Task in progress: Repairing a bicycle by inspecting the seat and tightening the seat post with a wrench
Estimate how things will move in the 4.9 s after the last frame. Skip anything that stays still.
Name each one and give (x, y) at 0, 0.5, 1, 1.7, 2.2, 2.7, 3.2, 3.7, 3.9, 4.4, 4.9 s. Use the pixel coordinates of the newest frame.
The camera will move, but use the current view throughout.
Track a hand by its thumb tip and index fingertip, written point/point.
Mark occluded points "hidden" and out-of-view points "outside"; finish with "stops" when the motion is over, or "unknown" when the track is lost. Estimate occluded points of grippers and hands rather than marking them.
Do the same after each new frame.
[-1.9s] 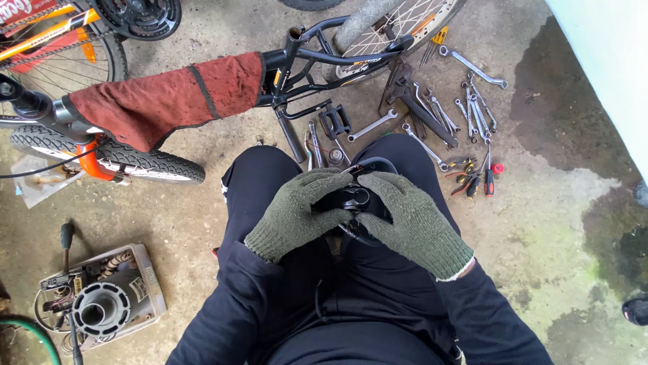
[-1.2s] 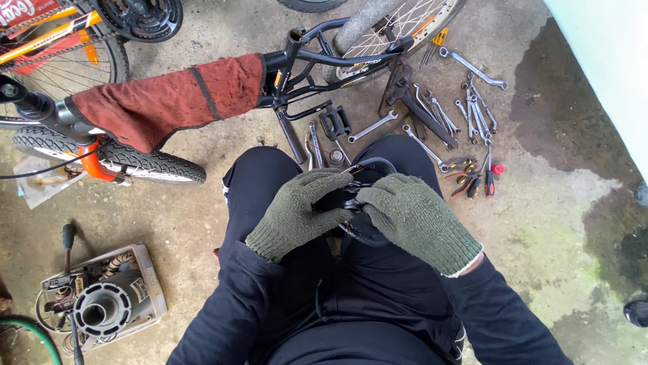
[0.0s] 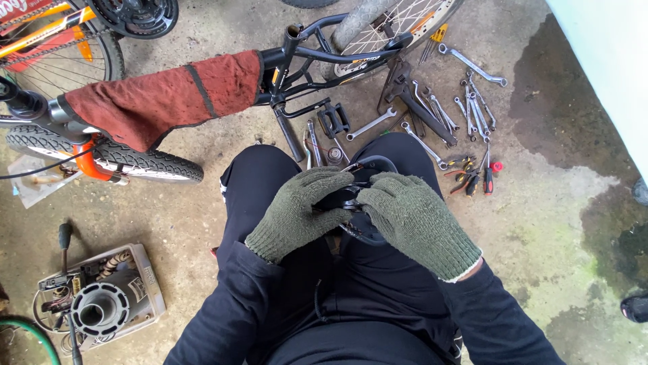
bicycle saddle with metal clamp: (355, 199) (355, 199) (356, 199) (356, 199) (357, 200) (356, 199) (358, 200) (358, 182) (359, 172) (360, 178) (370, 180)
left hand: (355, 214)/(353, 174) (356, 218)/(356, 175) (348, 205)/(352, 174) (348, 208)/(355, 176) (346, 210)/(356, 184) (357, 216)/(356, 174) (357, 216)/(353, 177) (357, 199)/(345, 161) (359, 188)/(338, 157) (350, 194)/(338, 170) (348, 195)/(356, 178)
right hand: (373, 216)/(361, 195) (373, 215)/(361, 194) (375, 215)/(363, 193) (371, 214)/(364, 197) (374, 215)/(362, 195) (375, 214)/(364, 193) (383, 207)/(380, 178) (367, 214)/(371, 188) (357, 211)/(364, 188) (354, 195)/(362, 184) (365, 208)/(377, 196)

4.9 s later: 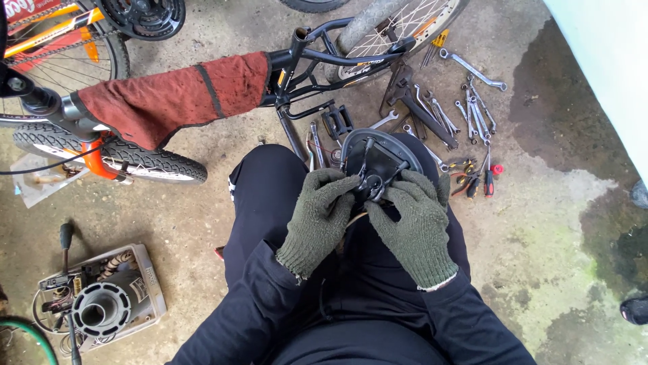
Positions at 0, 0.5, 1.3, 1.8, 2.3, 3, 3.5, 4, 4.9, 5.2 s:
bicycle saddle with metal clamp: (373, 178) (376, 184) (371, 180) (368, 180) (367, 180) (367, 180) (366, 179) (360, 186) (360, 192) (359, 192)
left hand: (351, 193)/(358, 176) (383, 206)/(357, 155) (360, 207)/(343, 154) (363, 200)/(341, 149) (360, 202)/(339, 149) (356, 180)/(353, 158) (363, 187)/(348, 153) (375, 197)/(366, 176) (364, 213)/(360, 182) (362, 215)/(360, 184)
right hand: (367, 206)/(379, 195) (389, 199)/(398, 188) (377, 198)/(395, 179) (356, 197)/(374, 159) (361, 189)/(378, 169) (358, 194)/(370, 167) (357, 197)/(369, 168) (349, 197)/(367, 175) (348, 205)/(368, 171) (345, 206)/(367, 175)

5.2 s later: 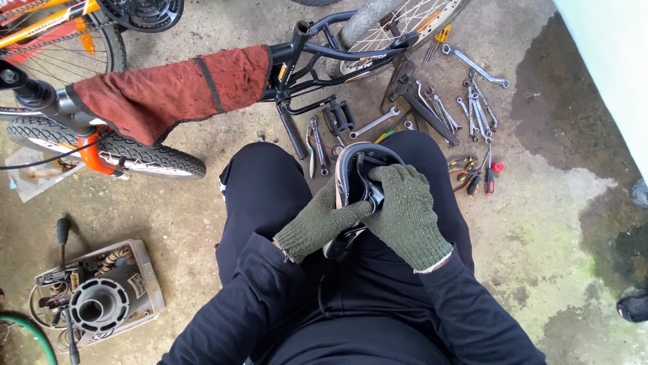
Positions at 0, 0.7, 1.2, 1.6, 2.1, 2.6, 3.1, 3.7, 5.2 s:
bicycle saddle with metal clamp: (360, 191) (347, 194) (347, 195) (344, 194) (341, 190) (330, 185) (336, 188) (336, 198) (317, 187)
left hand: (364, 214)/(361, 182) (367, 208)/(352, 181) (357, 215)/(352, 190) (354, 210)/(348, 192) (339, 195)/(339, 185) (310, 185)/(327, 180) (351, 184)/(345, 173) (344, 196)/(344, 192) (338, 176)/(303, 167)
right hand: (347, 205)/(369, 174) (338, 208)/(355, 175) (333, 208)/(353, 181) (334, 207)/(351, 183) (339, 220)/(349, 168) (319, 216)/(362, 161) (338, 210)/(343, 167) (341, 233)/(334, 182) (331, 202)/(338, 167)

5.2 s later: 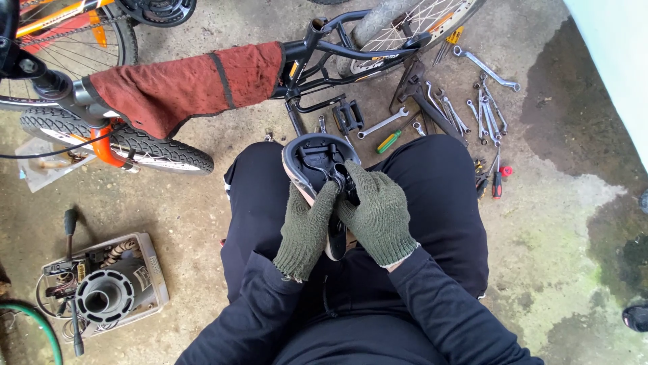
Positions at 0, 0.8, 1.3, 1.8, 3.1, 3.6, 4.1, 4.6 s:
bicycle saddle with metal clamp: (326, 185) (324, 180) (325, 180) (328, 184) (336, 188) stops
left hand: (347, 175)/(312, 164) (331, 185)/(314, 166) (336, 167)/(311, 160) (315, 183)/(327, 171) (330, 182)/(336, 179) (351, 200)/(339, 185) (356, 194)/(337, 179) (355, 195)/(336, 177)
right hand: (340, 200)/(348, 165) (340, 193)/(348, 163) (338, 195)/(350, 165) (329, 211)/(346, 151) (320, 208)/(340, 161) (344, 215)/(346, 178) (343, 208)/(344, 173) (342, 204)/(342, 172)

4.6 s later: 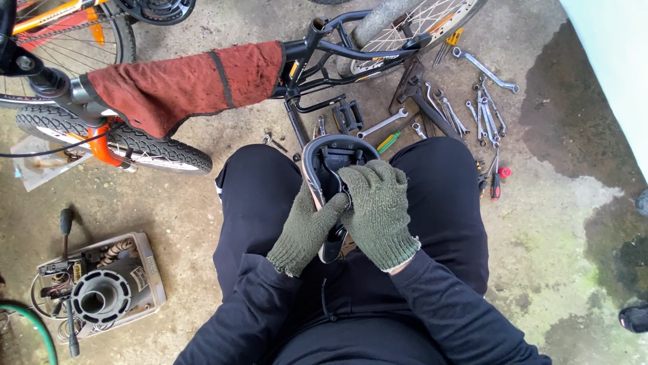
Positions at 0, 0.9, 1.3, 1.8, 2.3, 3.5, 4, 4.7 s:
bicycle saddle with metal clamp: (335, 189) (330, 189) (335, 193) (336, 192) (327, 183) (337, 169) (334, 169) (340, 167)
left hand: (355, 195)/(335, 177) (336, 183)/(335, 176) (322, 194)/(339, 181) (322, 192)/(338, 179) (310, 180)/(312, 177) (351, 214)/(320, 157) (347, 214)/(315, 156) (348, 208)/(317, 157)
right hand: (341, 203)/(341, 172) (319, 212)/(337, 163) (331, 220)/(336, 167) (326, 214)/(339, 160) (331, 210)/(355, 173) (347, 174)/(369, 158) (356, 196)/(361, 165) (352, 175)/(370, 159)

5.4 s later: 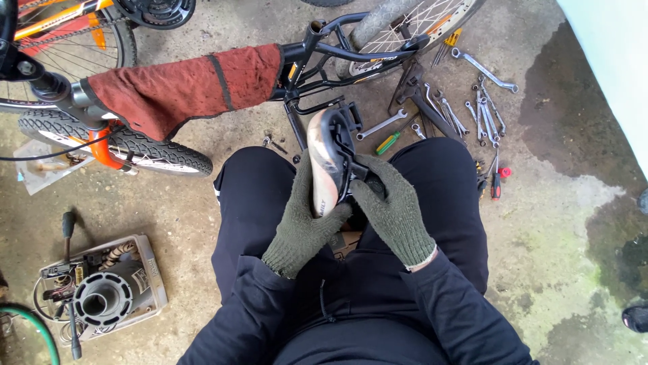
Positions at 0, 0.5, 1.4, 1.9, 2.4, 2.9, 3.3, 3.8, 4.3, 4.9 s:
bicycle saddle with metal clamp: (332, 163) (331, 163) (324, 166) (346, 186) stops
left hand: (367, 204)/(319, 154) (336, 214)/(309, 158) (323, 197)/(310, 163) (326, 225)/(335, 194) (330, 209)/(315, 156) (326, 208)/(324, 171) (335, 219)/(339, 180) (340, 207)/(343, 183) (337, 206)/(342, 184) (340, 211)/(341, 173)
right hand: (355, 191)/(359, 161) (348, 204)/(358, 160) (345, 201)/(362, 159) (394, 146)/(396, 123) (370, 163)/(373, 153) (367, 167)/(372, 158) (387, 168)/(370, 165) (362, 180)/(360, 163) (360, 179)/(367, 157) (368, 183)/(367, 163)

